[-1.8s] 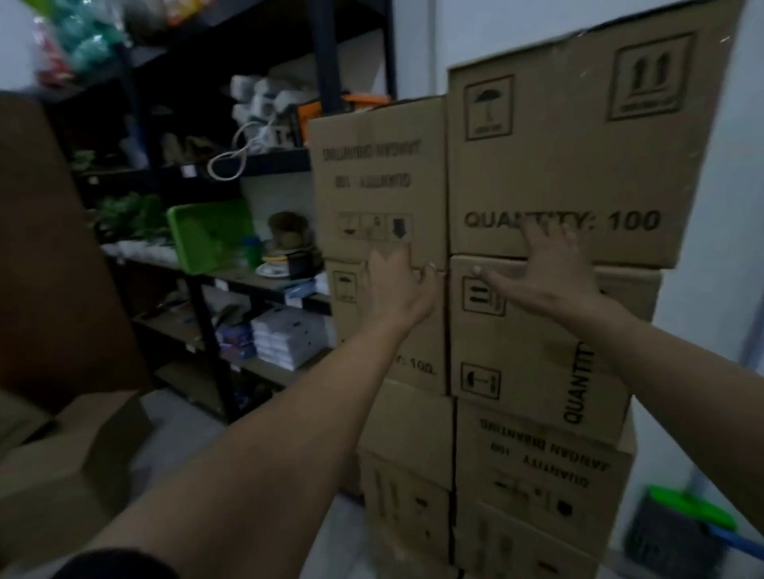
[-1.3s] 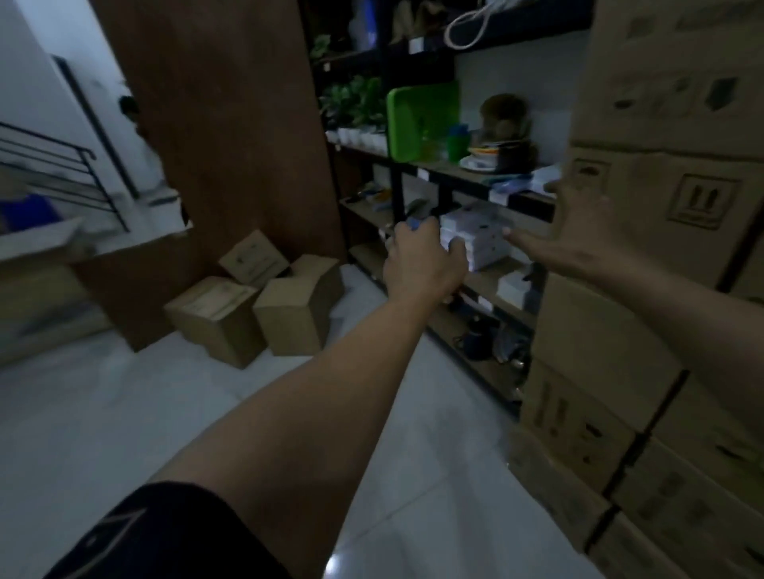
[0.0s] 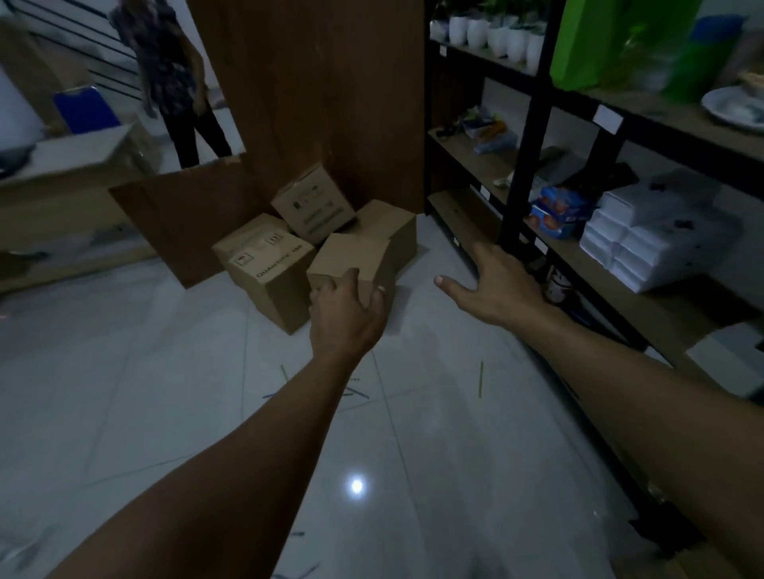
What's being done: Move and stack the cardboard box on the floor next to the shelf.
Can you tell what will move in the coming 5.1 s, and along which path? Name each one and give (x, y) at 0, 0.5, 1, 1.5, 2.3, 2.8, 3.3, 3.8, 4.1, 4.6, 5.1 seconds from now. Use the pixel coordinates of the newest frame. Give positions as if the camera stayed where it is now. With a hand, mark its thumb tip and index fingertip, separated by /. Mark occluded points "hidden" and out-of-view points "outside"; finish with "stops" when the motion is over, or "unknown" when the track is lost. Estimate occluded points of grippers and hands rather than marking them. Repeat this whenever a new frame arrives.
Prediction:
plain taped cardboard box: (350, 270) (350, 270) (350, 270) (350, 270) (355, 281) (354, 284) (353, 288) (351, 285) (358, 282) (377, 259) (395, 217)
left hand: (378, 283)/(354, 269) (374, 225)/(358, 223) (365, 212)/(353, 212) (355, 216)/(343, 220) (330, 254)/(317, 255) (329, 248)/(318, 259) (327, 238)/(318, 248) (331, 225)/(321, 249) (340, 223)/(327, 242) (347, 203)/(331, 218) (350, 176)/(351, 189)
right hand: (433, 276)/(463, 255) (404, 217)/(421, 206) (389, 200)/(403, 198) (376, 212)/(384, 210) (360, 244)/(379, 238) (376, 237)/(382, 249) (373, 258)/(379, 265) (374, 265)/(373, 267) (381, 252)/(383, 260) (403, 223)/(409, 241) (436, 176)/(446, 194)

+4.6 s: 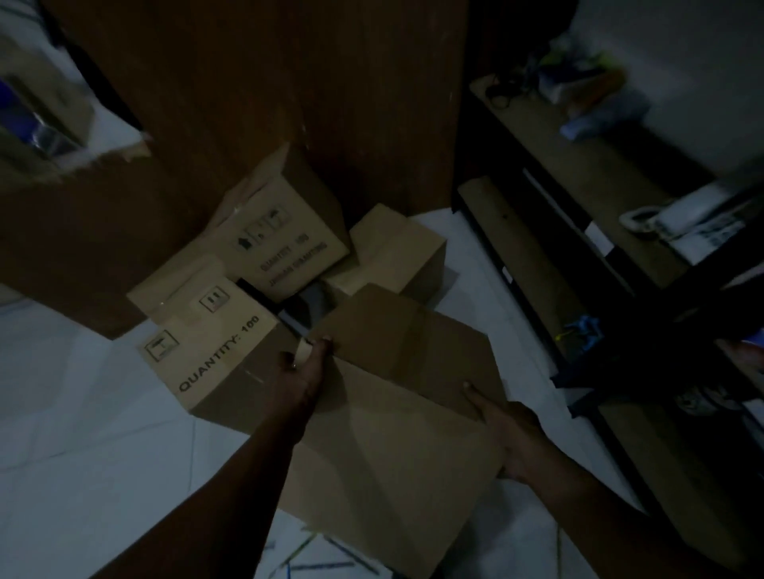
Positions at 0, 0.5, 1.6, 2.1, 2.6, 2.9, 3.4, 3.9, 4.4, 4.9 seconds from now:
plain taped cardboard box: (394, 418) (447, 406) outside outside hidden hidden hidden hidden hidden hidden
left hand: (321, 332)/(290, 349) (311, 360)/(322, 377) outside unknown
right hand: (458, 381)/(470, 415) (620, 381)/(619, 388) unknown

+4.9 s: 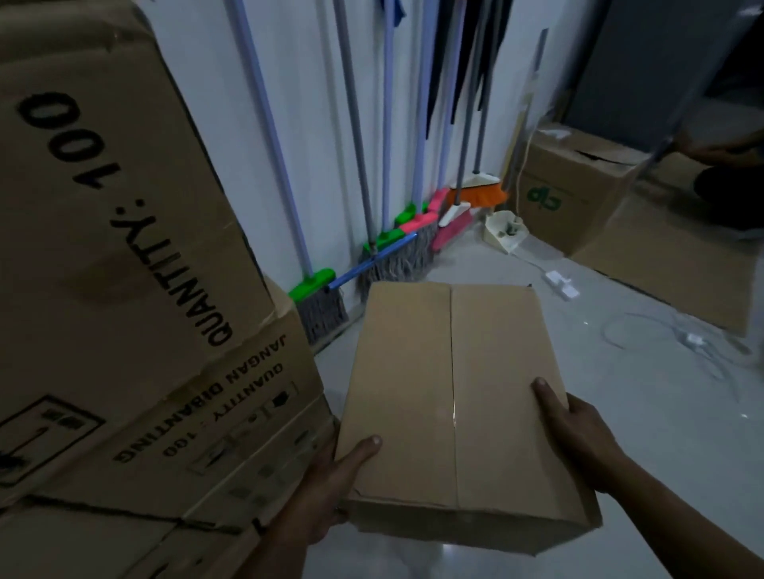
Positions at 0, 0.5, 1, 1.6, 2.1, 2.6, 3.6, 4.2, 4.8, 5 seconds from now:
plain taped cardboard box: (460, 412) (423, 355) (389, 359) (367, 374) (353, 376) (351, 376) (363, 386) (363, 386) (363, 386) hidden
left hand: (382, 431)/(352, 422) (371, 363)/(351, 375) (381, 364)/(365, 378) (363, 393)/(344, 406) (354, 396)/(332, 411) (354, 406)/(335, 421) (350, 353)/(334, 357) (353, 346)/(336, 359) outside outside
right hand: (539, 378)/(537, 400) (444, 305)/(459, 307) (413, 301)/(418, 301) (390, 336)/(390, 328) (377, 343)/(380, 340) (375, 350)/(383, 340) (359, 340)/(355, 327) (352, 321)/(336, 316) (348, 514)/(295, 489) outside

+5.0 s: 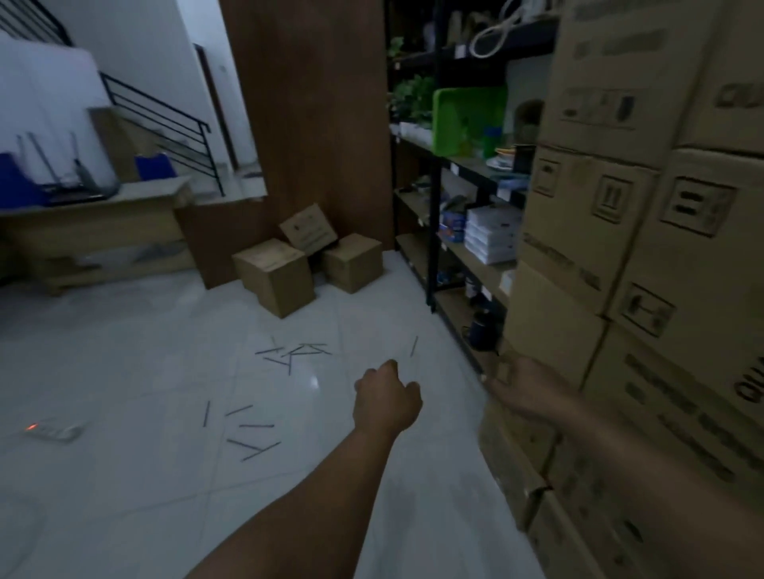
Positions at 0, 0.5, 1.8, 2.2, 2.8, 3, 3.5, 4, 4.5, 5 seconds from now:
cardboard box with printed label: (308, 229) (308, 229) (308, 229) (308, 229) (308, 229) (308, 229) (308, 229) (301, 231) (306, 246) (311, 248)
left hand: (412, 377)/(394, 370) (239, 320)/(225, 318) (278, 204)/(271, 206) (295, 191)/(288, 193) (292, 178)/(287, 182) (293, 179)/(290, 181) (297, 182)/(292, 185) (288, 198)/(284, 203) (282, 216)/(277, 223) (287, 216)/(283, 224)
right hand: (477, 370)/(498, 356) (304, 304)/(328, 284) (301, 201)/(314, 202) (315, 185)/(326, 185) (307, 176)/(313, 177) (306, 175)/(312, 176) (310, 177)/(316, 178) (299, 188)/(306, 194) (303, 205)/(312, 207) (315, 209)/(324, 211)

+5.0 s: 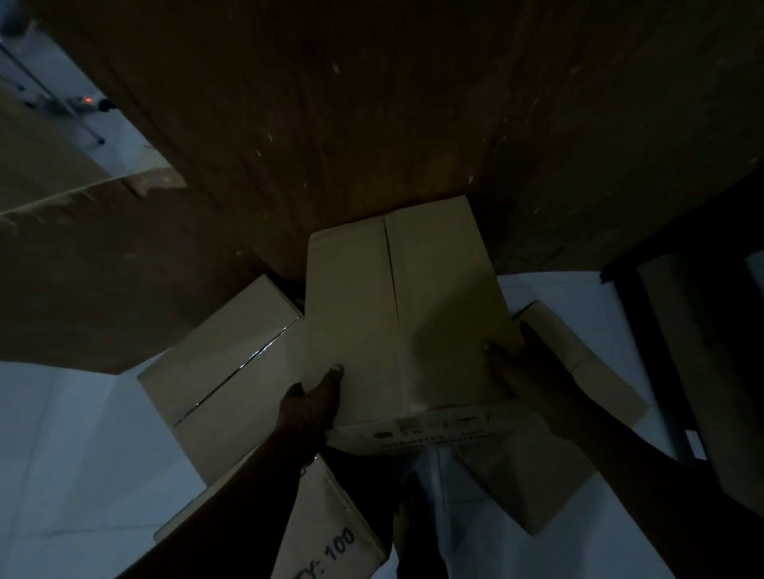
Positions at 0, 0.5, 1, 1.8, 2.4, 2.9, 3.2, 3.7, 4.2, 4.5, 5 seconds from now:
cardboard box with printed label: (406, 325) (423, 333) (510, 354) (755, 453) outside outside outside outside outside hidden hidden
left hand: (338, 368)/(322, 383) (377, 376)/(350, 387) (513, 462)/(459, 442) outside unknown
right hand: (485, 337)/(513, 316) (534, 367)/(553, 350) outside unknown

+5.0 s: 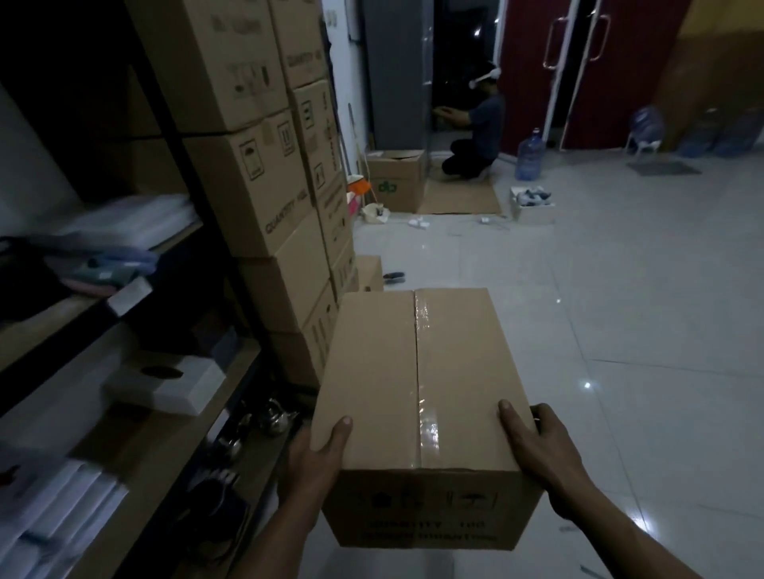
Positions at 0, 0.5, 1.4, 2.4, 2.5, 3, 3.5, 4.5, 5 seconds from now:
cardboard box with printed label: (425, 412) (417, 299) (420, 218) (394, 187) (390, 187) (370, 195) (358, 204) (347, 218) (342, 218)
left hand: (343, 413)/(320, 416) (365, 288)/(346, 306) (384, 218)/(365, 231) (376, 195)/(367, 207) (373, 196)/(366, 206) (364, 201)/(359, 214) (362, 209)/(358, 224) (356, 221)/(356, 246) (351, 226)/(354, 247)
right hand: (500, 400)/(513, 414) (472, 290)/(484, 306) (453, 208)/(461, 217) (415, 175)/(420, 182) (409, 176)/(414, 182) (383, 183)/(386, 190) (370, 193)/(370, 199) (383, 221)/(358, 211) (377, 223)/(352, 210)

